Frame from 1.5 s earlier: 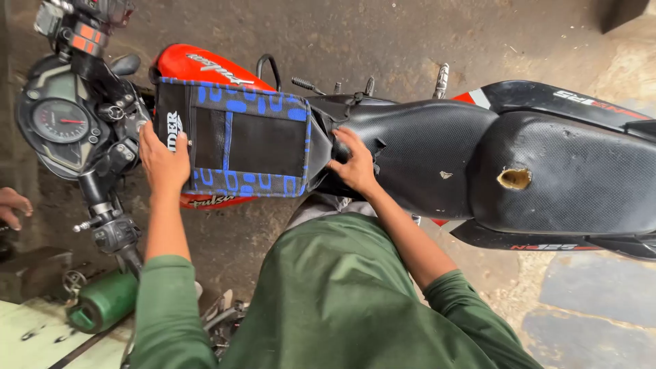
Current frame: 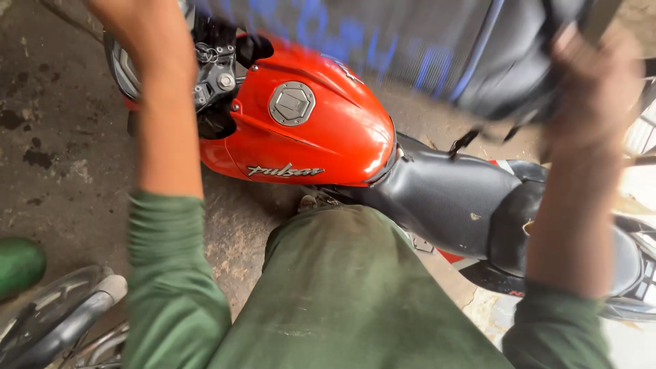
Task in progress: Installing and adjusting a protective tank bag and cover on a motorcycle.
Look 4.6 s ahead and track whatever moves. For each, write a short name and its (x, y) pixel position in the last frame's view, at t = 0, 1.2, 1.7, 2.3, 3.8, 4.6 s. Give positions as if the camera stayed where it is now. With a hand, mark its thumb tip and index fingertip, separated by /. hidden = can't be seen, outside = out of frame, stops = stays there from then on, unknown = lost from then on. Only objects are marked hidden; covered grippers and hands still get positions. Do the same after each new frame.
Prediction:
black and blue tank bag cover: (410, 46) (331, 122) (324, 115) (309, 111) (308, 98) (328, 112)
left hand: outside (300, 93)/(269, 70) (293, 86)/(260, 64) (280, 73)/(255, 52) (255, 56)/(236, 37) (291, 72)/(261, 42)
right hand: (558, 39)/(567, 15) (409, 169)/(404, 165) (398, 157)/(392, 157) (421, 170)/(433, 153) (372, 161)/(372, 170) (380, 169)/(395, 140)

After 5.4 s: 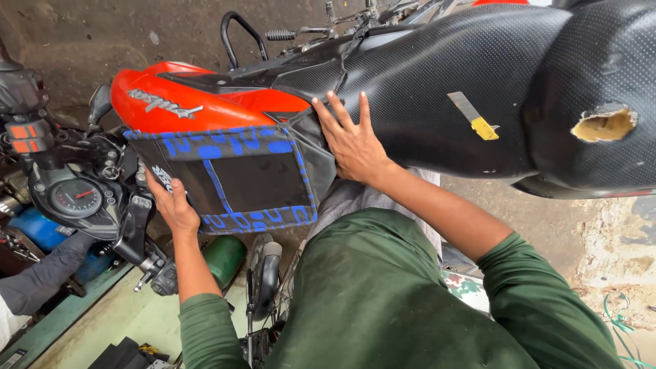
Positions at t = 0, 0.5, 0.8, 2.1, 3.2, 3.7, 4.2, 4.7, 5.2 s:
black and blue tank bag cover: (231, 179) (235, 184) (256, 176) (221, 187) (219, 170) (248, 160) (221, 175) (213, 176) (220, 178)
left hand: (174, 180)/(145, 161) (176, 180)/(150, 163) (198, 172)/(165, 160) (291, 196)/(289, 194) (229, 176)/(214, 158) (265, 166)/(250, 144) (229, 182)/(217, 161) (223, 185)/(215, 166) (222, 189)/(214, 168)
right hand: (340, 166)/(323, 111) (339, 159)/(320, 101) (349, 158)/(327, 105) (300, 208)/(303, 153) unknown

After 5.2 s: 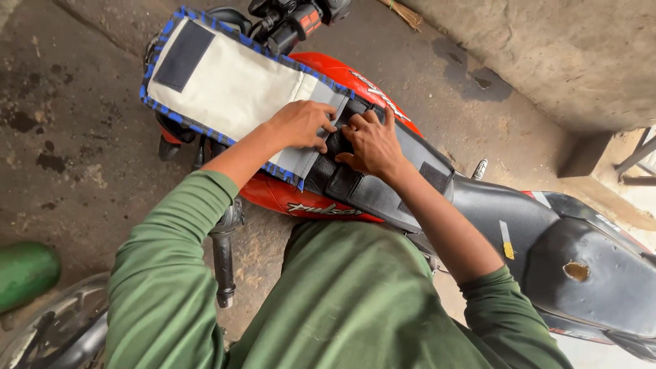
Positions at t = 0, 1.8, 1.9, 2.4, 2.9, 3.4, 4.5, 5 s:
black and blue tank bag cover: (333, 144) (307, 112) (306, 126) (294, 106) (339, 140) (336, 141) (321, 135) (321, 144)
left hand: (322, 152)/(331, 133) (327, 136)/(332, 124) (326, 137)/(331, 124) (326, 140)/(333, 121) (326, 147)/(335, 124) (317, 147)/(325, 125) (310, 145)/(317, 125) (319, 151)/(325, 135)

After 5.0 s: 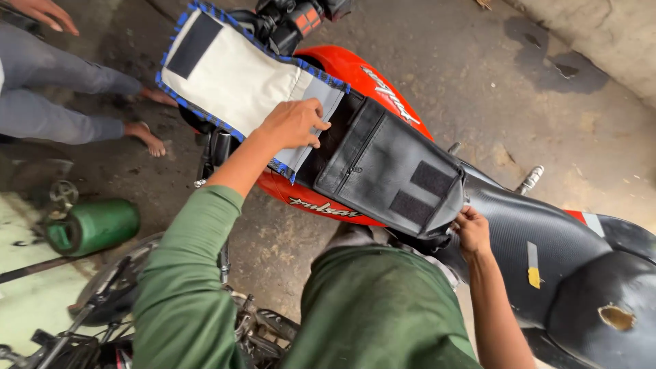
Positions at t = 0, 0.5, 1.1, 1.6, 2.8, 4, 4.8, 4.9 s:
black and blue tank bag cover: (328, 138) (334, 142) (322, 142) (325, 144) (322, 151) stops
cutter blade with yellow grip: (533, 264) (533, 264) (533, 264) (547, 257) (322, 148) (323, 140) (332, 160) (332, 159)
left hand: (319, 145)/(326, 129) (315, 147)/(324, 130) (305, 148)/(314, 128) (314, 154)/(325, 135) (321, 159)/(329, 143) stops
right hand: (454, 210)/(452, 209) (456, 218)/(451, 213) (495, 241)/(499, 242) (537, 261)/(548, 261) (339, 157)/(322, 144) (337, 147)/(325, 136) (336, 164)/(328, 153) (334, 163)/(328, 151)

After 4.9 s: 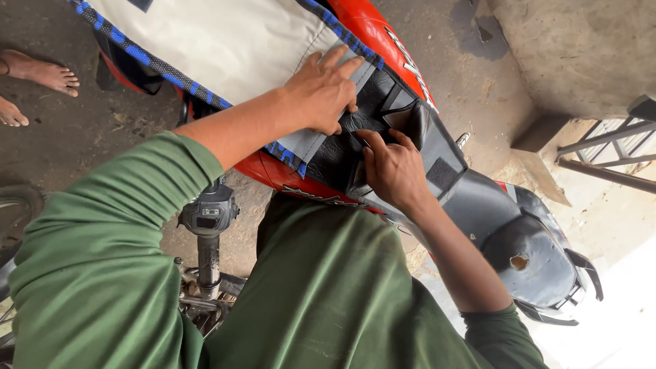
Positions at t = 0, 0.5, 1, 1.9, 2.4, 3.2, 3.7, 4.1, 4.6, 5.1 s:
black and blue tank bag cover: (346, 123) (347, 123) (347, 120) (350, 117) (355, 119) (345, 120) (342, 120) (342, 117) (345, 117) (339, 111)
cutter blade with yellow grip: (364, 144) hidden hidden hidden hidden hidden (368, 131) (365, 131) (360, 131) (356, 132)
left hand: (332, 133)/(349, 113) (334, 133)/(350, 112) (334, 133)/(351, 112) (336, 134)/(352, 110) (337, 134)/(355, 112) (330, 130)/(365, 109) stops
right hand: (367, 150)/(361, 133) (365, 150)/(356, 133) (379, 141)/(376, 127) (392, 123)/(371, 111) (401, 131)/(388, 112) (383, 131)/(377, 120) (380, 141)/(376, 133) (369, 141)/(360, 133) (378, 144)/(361, 128) (368, 137)/(354, 128)

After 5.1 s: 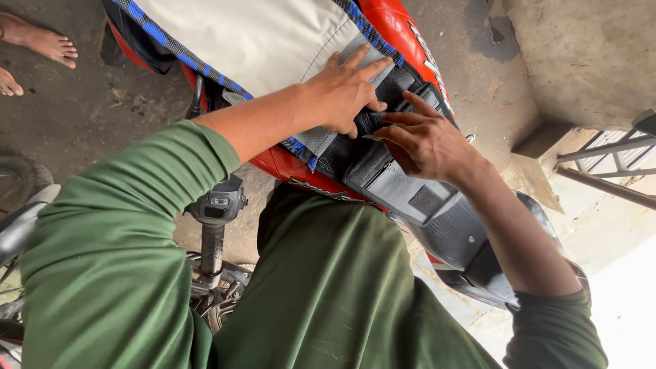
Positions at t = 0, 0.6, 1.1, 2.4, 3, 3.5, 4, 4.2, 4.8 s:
cutter blade with yellow grip: (375, 138) hidden hidden (382, 151) hidden hidden (383, 144) (383, 136) (377, 136)
left hand: (351, 140)/(384, 111) (345, 139)/(390, 115) (352, 142)/(381, 121) (350, 144)/(379, 121) (348, 145)/(384, 119) (345, 147)/(384, 121) stops
right hand: (387, 145)/(374, 134) (401, 151)/(402, 135) (387, 147)/(391, 134) (385, 157)/(389, 145) (398, 157)/(389, 141) (398, 165)/(393, 140) (383, 152)/(388, 137) (382, 145)/(390, 129) (375, 146)/(379, 132)

